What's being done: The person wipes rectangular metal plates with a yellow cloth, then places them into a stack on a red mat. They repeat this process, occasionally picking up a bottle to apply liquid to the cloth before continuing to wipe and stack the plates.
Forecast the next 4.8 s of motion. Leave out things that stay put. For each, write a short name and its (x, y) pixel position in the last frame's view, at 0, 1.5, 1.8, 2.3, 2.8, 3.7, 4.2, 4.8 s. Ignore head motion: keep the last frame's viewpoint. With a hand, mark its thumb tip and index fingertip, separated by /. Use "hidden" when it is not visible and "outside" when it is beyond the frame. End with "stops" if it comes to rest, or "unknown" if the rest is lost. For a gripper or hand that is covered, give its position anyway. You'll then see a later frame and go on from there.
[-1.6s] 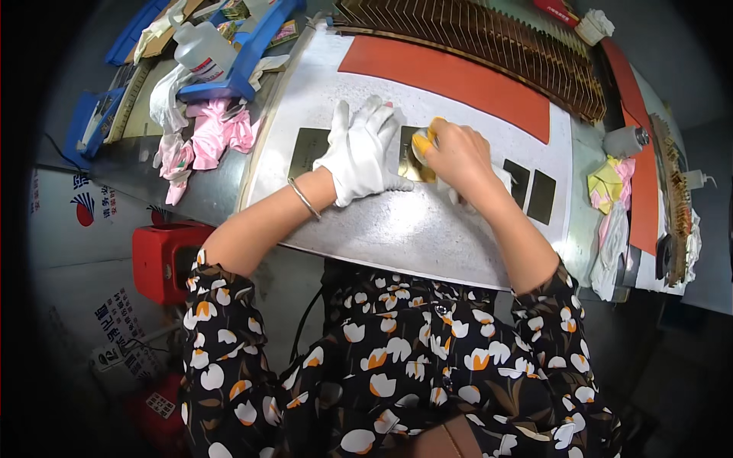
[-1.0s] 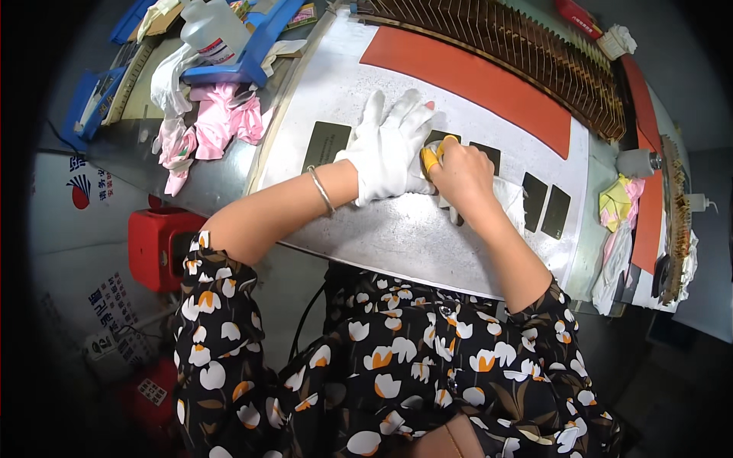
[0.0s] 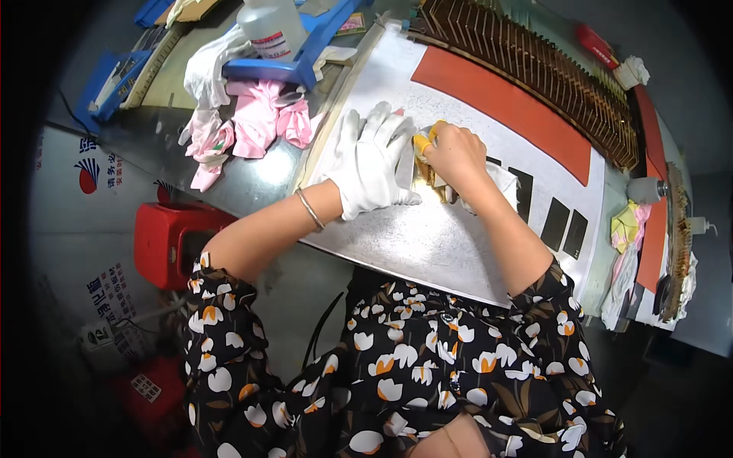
rectangular metal plate: (378, 160) (378, 160) (378, 160) (378, 160) (385, 156) (578, 26) hidden hidden
white wiping cloth with pad: (487, 185) (449, 160) (455, 178) (453, 222) (485, 269) (564, 313) stops
left hand: (410, 193)/(410, 124) (369, 186)/(353, 118) (370, 188)/(363, 118) (352, 204)/(364, 120) (372, 184)/(380, 123) (570, 43)/(571, 7) (573, 74)/(580, 46) (538, 240)/(557, 198)
right hand: (428, 144)/(437, 143) (375, 128)/(388, 128) (374, 144)/(386, 144) (373, 194)/(388, 192) (416, 255)/(430, 248) (589, 284)/(584, 287) (585, 295)/(580, 294) (593, 286)/(588, 287)

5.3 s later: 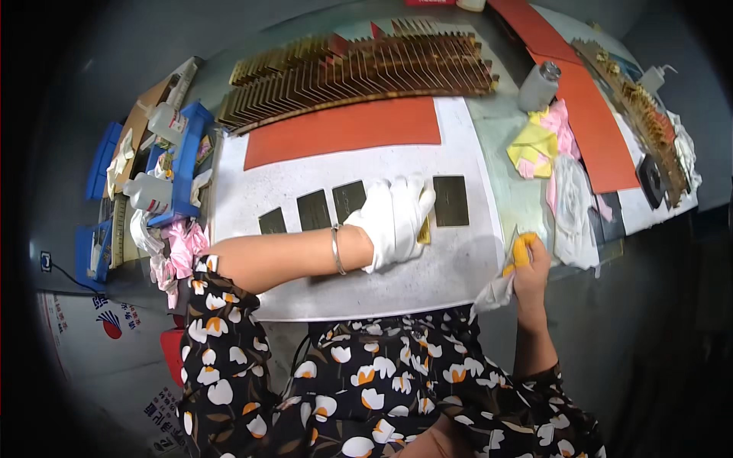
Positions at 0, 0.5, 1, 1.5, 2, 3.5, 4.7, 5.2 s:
rectangular metal plate: (424, 223) (368, 12) hidden hidden hidden hidden hidden hidden
left hand: (417, 233)/(425, 192) (374, 31)/outside (387, 51)/(395, 8) (425, 67)/(412, 27) (453, 220)/(448, 182) (275, 238)/(259, 166) (289, 243)/(273, 193) (362, 46)/(362, 10)
right hand: (515, 241)/(513, 245) (513, 246)/(512, 250) (515, 254)/(515, 255) (516, 247)/(515, 250) (514, 237)/(513, 242) (532, 242)/(527, 242) (524, 237)/(522, 243) (526, 247)/(523, 255)

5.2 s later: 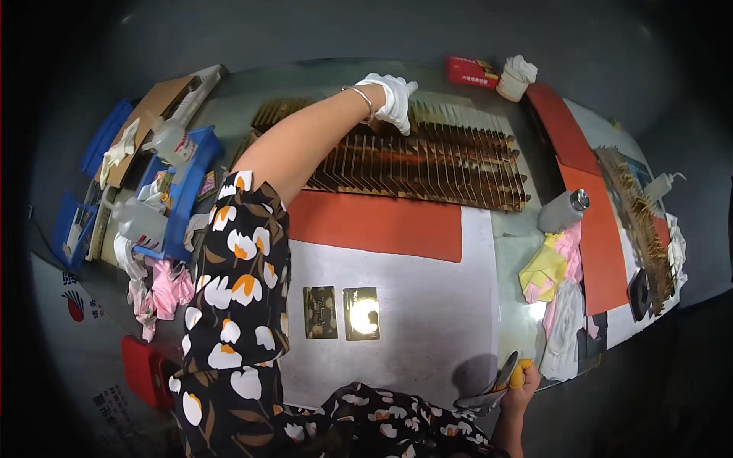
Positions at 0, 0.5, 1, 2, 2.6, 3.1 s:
rectangular metal plate: (321, 313) (321, 313) (329, 309) (321, 294) hidden hidden
left hand: (403, 131)/(412, 85) (423, 124)/(408, 106) (326, 325)/(320, 281) (323, 309)/(318, 262) (406, 140)/(421, 90) (368, 306)/(364, 233)
right hand: (515, 366)/(510, 370) (519, 369)/(513, 368) (520, 354)/(516, 354) (514, 358)/(510, 361) (514, 367)/(509, 369) (514, 361)/(511, 361)

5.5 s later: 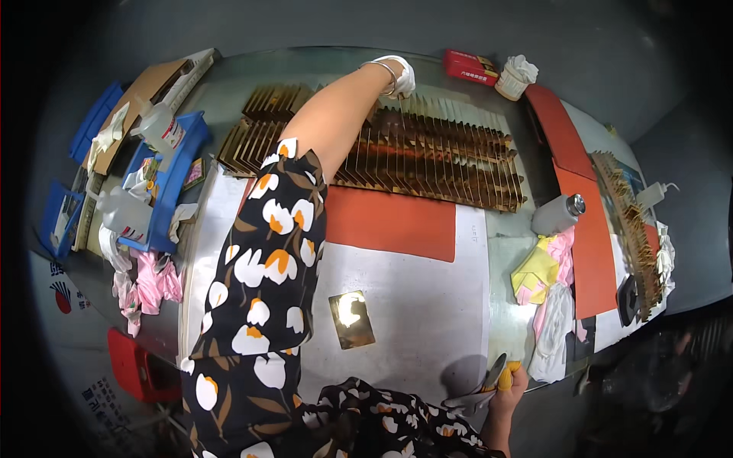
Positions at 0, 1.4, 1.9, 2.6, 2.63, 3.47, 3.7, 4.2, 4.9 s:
rectangular metal plate: (352, 319) (339, 292) (349, 316) hidden hidden hidden hidden hidden hidden
white wiping cloth with pad: (472, 401) (456, 388) (457, 386) (473, 399) stops
left hand: (388, 94)/(388, 96) (315, 289)/(321, 257) (331, 320)/(335, 276) (382, 117)/(381, 78) (385, 119)/(385, 80) (334, 110)/(347, 66) (324, 114)/(342, 68) (319, 128)/(342, 77) (361, 133)/(377, 79)
right hand: (504, 367)/(500, 371) (483, 346)/(478, 350) (481, 345)/(477, 346) (504, 364)/(501, 366) stops

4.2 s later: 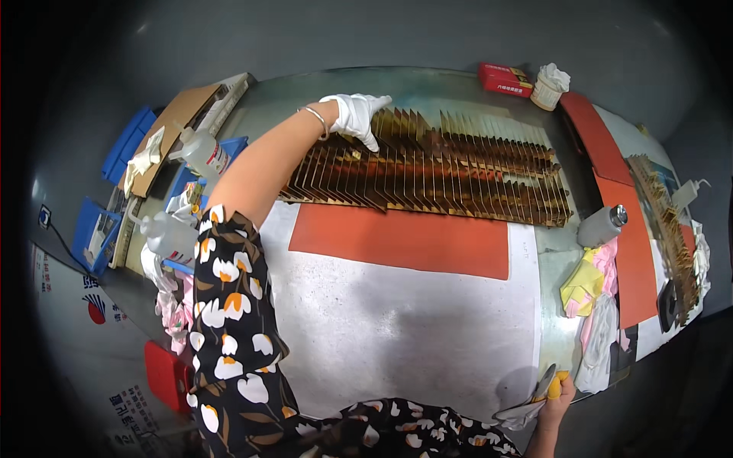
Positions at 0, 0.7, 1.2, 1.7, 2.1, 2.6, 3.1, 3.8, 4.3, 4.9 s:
rectangular metal plate: hidden hidden (419, 127) (405, 92) (472, 353) (481, 354) stops
rectangular metal plate: hidden hidden hidden hidden hidden hidden (413, 339) (398, 338) stops
rectangular metal plate: hidden hidden hidden hidden hidden hidden hidden (318, 343) (304, 335) (304, 335)
white wiping cloth with pad: (520, 413) (518, 414) (516, 413) (514, 411) (518, 406) (523, 412) (524, 409) (528, 406) (527, 406) (232, 207)
clear squeeze bottle with red label: (170, 238) (170, 238) (170, 238) (170, 238) (170, 238) (170, 238) (170, 238) (170, 238) (170, 238) (183, 222)
left hand: (371, 151)/(387, 98) (413, 154)/(422, 100) (422, 149)/(423, 111) (410, 114)/(399, 49) (465, 370)/(487, 318) (433, 358)/(471, 300) (397, 360)/(435, 302) (315, 362)/(340, 295) (305, 287)/(299, 264) (200, 237)/(166, 220)
right hand: (554, 378)/(548, 381) (552, 377)/(546, 381) (551, 378)/(546, 381) (548, 375)/(544, 376) (549, 368)/(544, 369) (548, 371)/(543, 372) (552, 367)/(547, 369) (557, 368)/(554, 367) (544, 355)/(538, 356) (190, 165)/(182, 172)

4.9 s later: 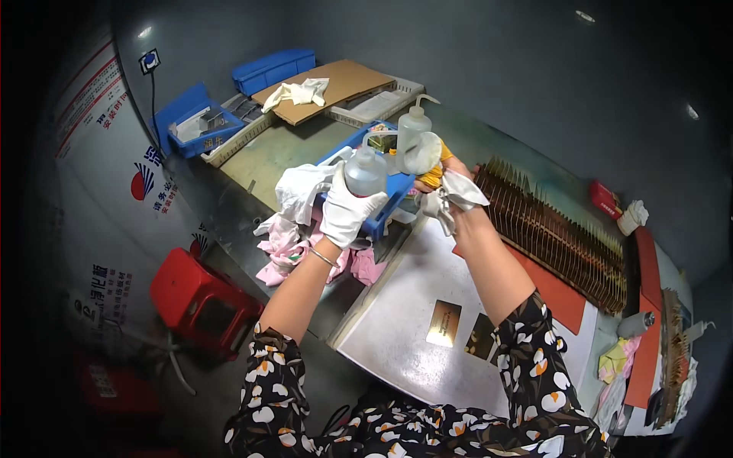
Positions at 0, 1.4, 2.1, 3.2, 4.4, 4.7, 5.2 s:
white wiping cloth with pad: (451, 196) (469, 207) (593, 413) (582, 431) (565, 403) (562, 411) (556, 427)
left hand: (383, 198)/(346, 161) (368, 191)/(345, 169) (604, 383)/(616, 383) (557, 358)/(576, 331) (531, 388)/(549, 350) (529, 389)/(549, 349) (519, 393)/(548, 347)
right hand: (433, 141)/(421, 141) (455, 148)/(436, 147) (600, 391)/(603, 396) (591, 405)/(594, 407) (542, 372)/(546, 370) (537, 381)/(543, 380) (528, 393)/(534, 398)

